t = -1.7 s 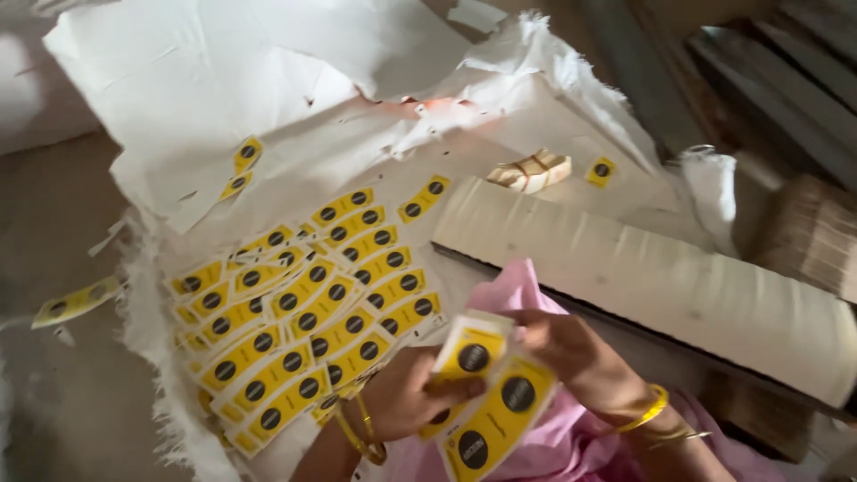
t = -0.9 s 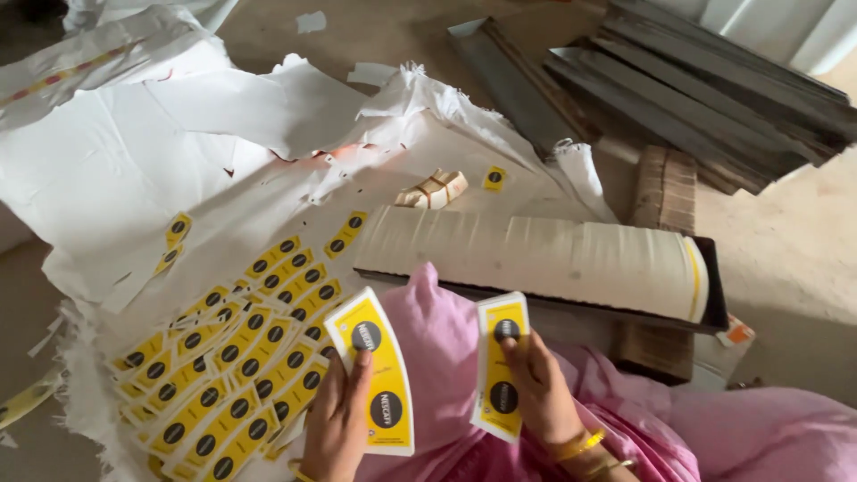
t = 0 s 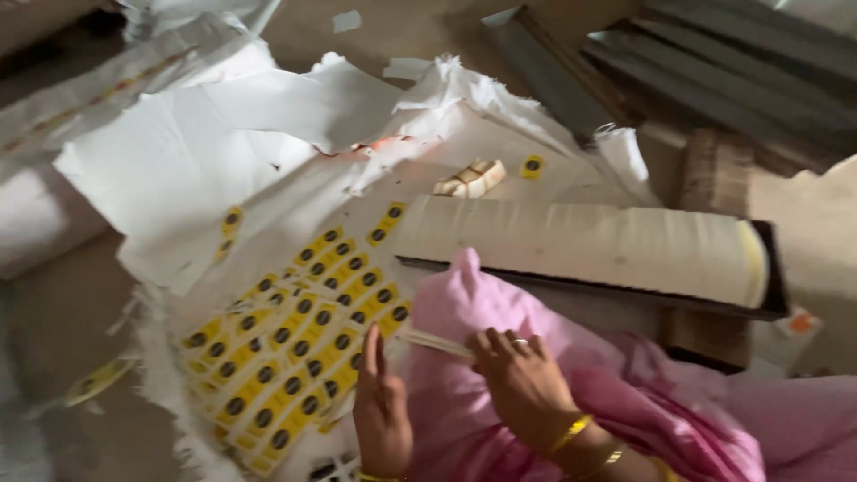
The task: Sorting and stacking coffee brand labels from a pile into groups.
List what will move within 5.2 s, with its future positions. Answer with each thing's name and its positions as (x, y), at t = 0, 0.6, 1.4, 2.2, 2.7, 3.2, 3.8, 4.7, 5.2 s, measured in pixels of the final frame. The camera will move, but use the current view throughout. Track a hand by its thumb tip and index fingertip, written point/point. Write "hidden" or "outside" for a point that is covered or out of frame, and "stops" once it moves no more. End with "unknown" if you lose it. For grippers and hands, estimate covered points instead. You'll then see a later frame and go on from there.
stack of yellow Nescafe labels: (453, 348) (447, 346) (481, 358) (443, 338) (448, 345) (602, 266) (840, 259) hidden hidden
left hand: (408, 379)/(391, 331) (376, 369)/(385, 330) (437, 369)/(430, 324) (413, 348)/(393, 310) (412, 359)/(387, 320) (392, 345)/(388, 320) (764, 279)/(789, 220) (758, 307)/(758, 256) (402, 261)/(397, 249)
right hand: (479, 367)/(471, 342) (466, 366)/(465, 340) (524, 336)/(487, 325) (466, 347)/(457, 323) (468, 355)/(451, 323) (589, 284)/(581, 271) (853, 245)/outside (740, 258)/(727, 243) unknown

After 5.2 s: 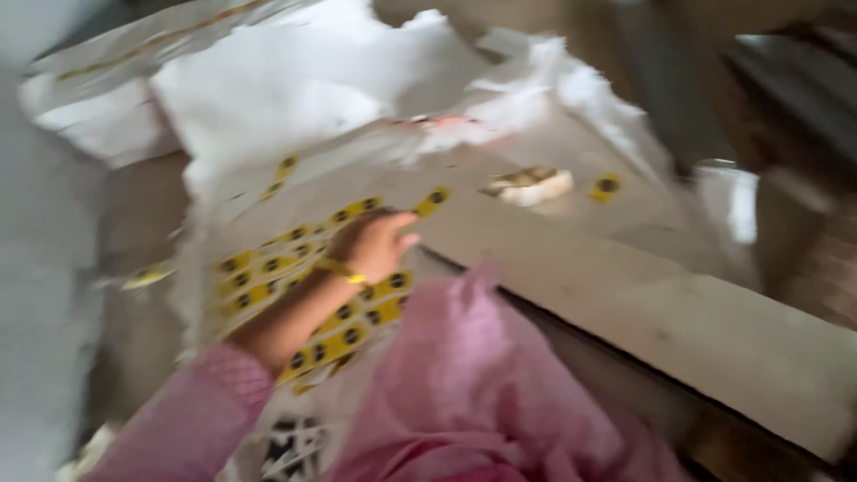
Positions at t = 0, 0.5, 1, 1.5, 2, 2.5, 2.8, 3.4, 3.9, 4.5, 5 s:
stack of yellow Nescafe labels: hidden (315, 270) (304, 273) (305, 264) (316, 269) (317, 269) (302, 225) (373, 317) (414, 320) (436, 336) (430, 347)
left hand: (411, 241)/(412, 227) (317, 311)/(304, 292) (346, 266)/(322, 251) (302, 278)/(287, 257) (281, 291)/(268, 269) (276, 284)/(267, 262) (278, 285)/(268, 265) (363, 305)/(380, 285) (394, 332)/(394, 292) (389, 306)/(391, 323) (382, 312)/(392, 311)

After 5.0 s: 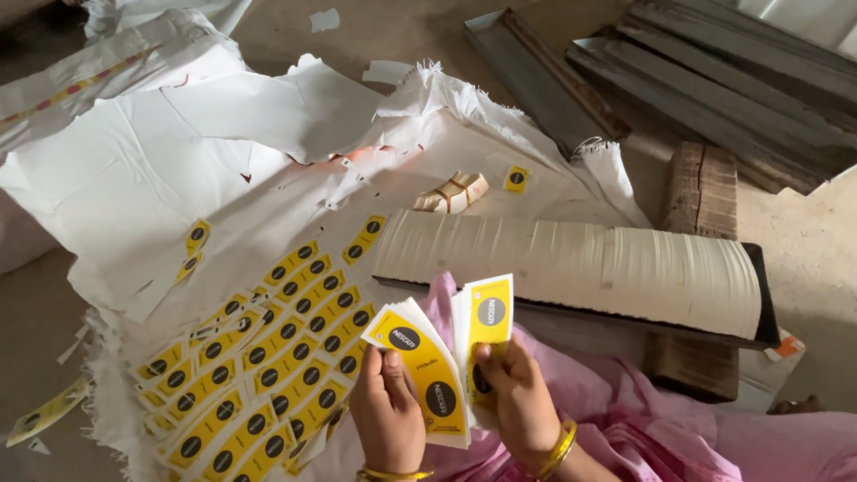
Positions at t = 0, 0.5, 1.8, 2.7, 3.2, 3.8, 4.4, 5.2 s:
stack of yellow Nescafe labels: (445, 368) (458, 377) (467, 360) (400, 376) (408, 374) (445, 376) (442, 360) (839, 258)
left hand: (393, 350)/(398, 348) (428, 367)/(422, 354) (450, 359)/(432, 335) (325, 410)/(356, 363) (386, 360)/(384, 319) (424, 333)/(418, 309) (409, 361)/(413, 343) (764, 282)/(771, 218)
right hand: (480, 349)/(469, 347) (492, 353)/(476, 343) (478, 374)/(465, 343) (429, 387)/(417, 356) (437, 386)/(425, 356) (460, 374)/(454, 336) (477, 380)/(470, 351) outside

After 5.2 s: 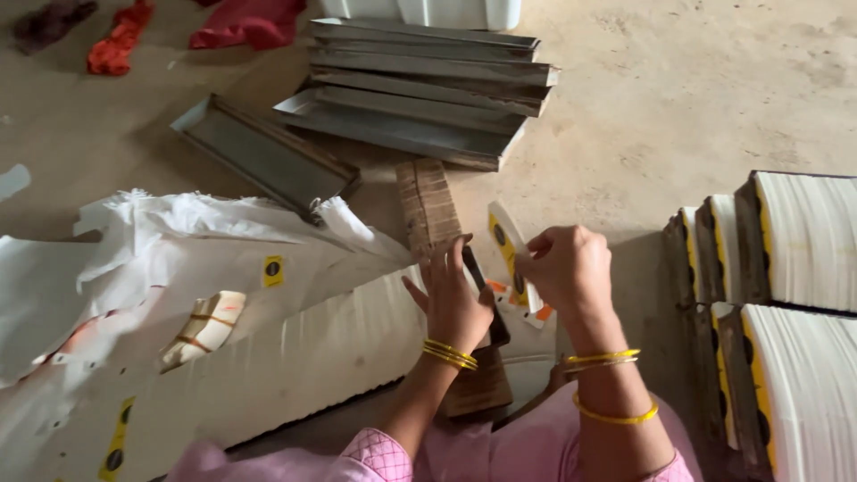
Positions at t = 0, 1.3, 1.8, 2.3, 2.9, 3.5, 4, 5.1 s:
strips of yellow Nescafe labels: hidden hidden hidden (115, 475) (115, 475) (115, 475) outside (105, 477)
left hand: (486, 293)/(459, 238) (486, 349)/(454, 289) (433, 369)/(406, 311) outside outside outside outside outside
right hand: (523, 253)/(534, 243) (478, 289)/(463, 264) (488, 282)/(481, 258) (429, 354)/(415, 327) outside/(176, 474) outside outside outside

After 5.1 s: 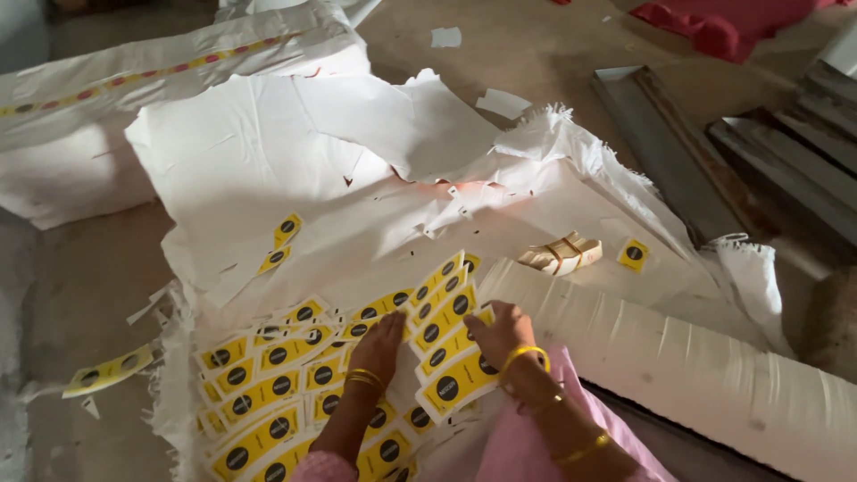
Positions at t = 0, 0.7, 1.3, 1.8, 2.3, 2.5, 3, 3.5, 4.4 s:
bunch of yellow Nescafe labels: (455, 351) outside outside outside outside outside outside outside outside
strips of yellow Nescafe labels: (422, 295) (550, 457) outside outside outside outside outside outside outside
left hand: (388, 343)/(399, 313) outside/(547, 481) outside outside outside outside outside outside outside/(515, 435)
right hand: (467, 318)/(479, 316) outside outside outside outside outside outside outside outside/(670, 460)

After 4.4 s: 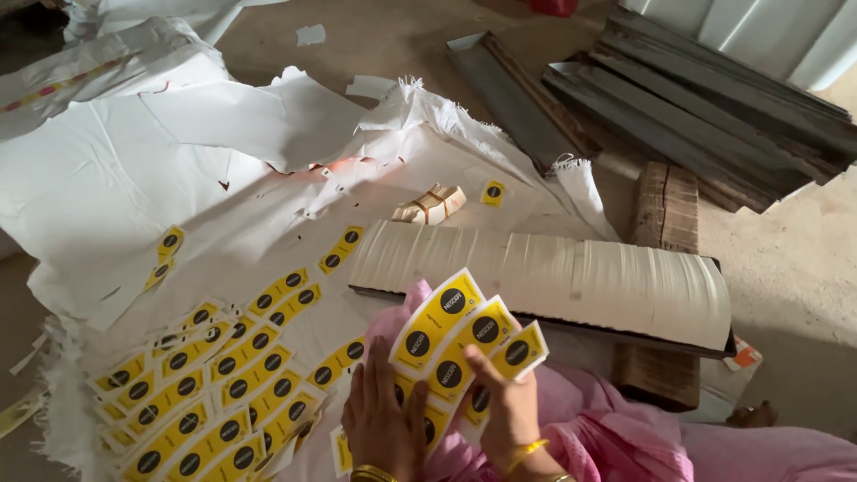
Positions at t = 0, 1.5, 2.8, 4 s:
bunch of yellow Nescafe labels: (506, 368) (593, 405) (581, 398) (566, 392)
strips of yellow Nescafe labels: (431, 364) (543, 371) (543, 393) hidden
left hand: (423, 384)/(378, 342) (543, 362)/(541, 352) (525, 373)/(519, 361) (555, 360)/(528, 294)
right hand: (471, 348)/(485, 320) (600, 363)/(572, 336) (617, 363)/(548, 347) (558, 383)/(554, 355)

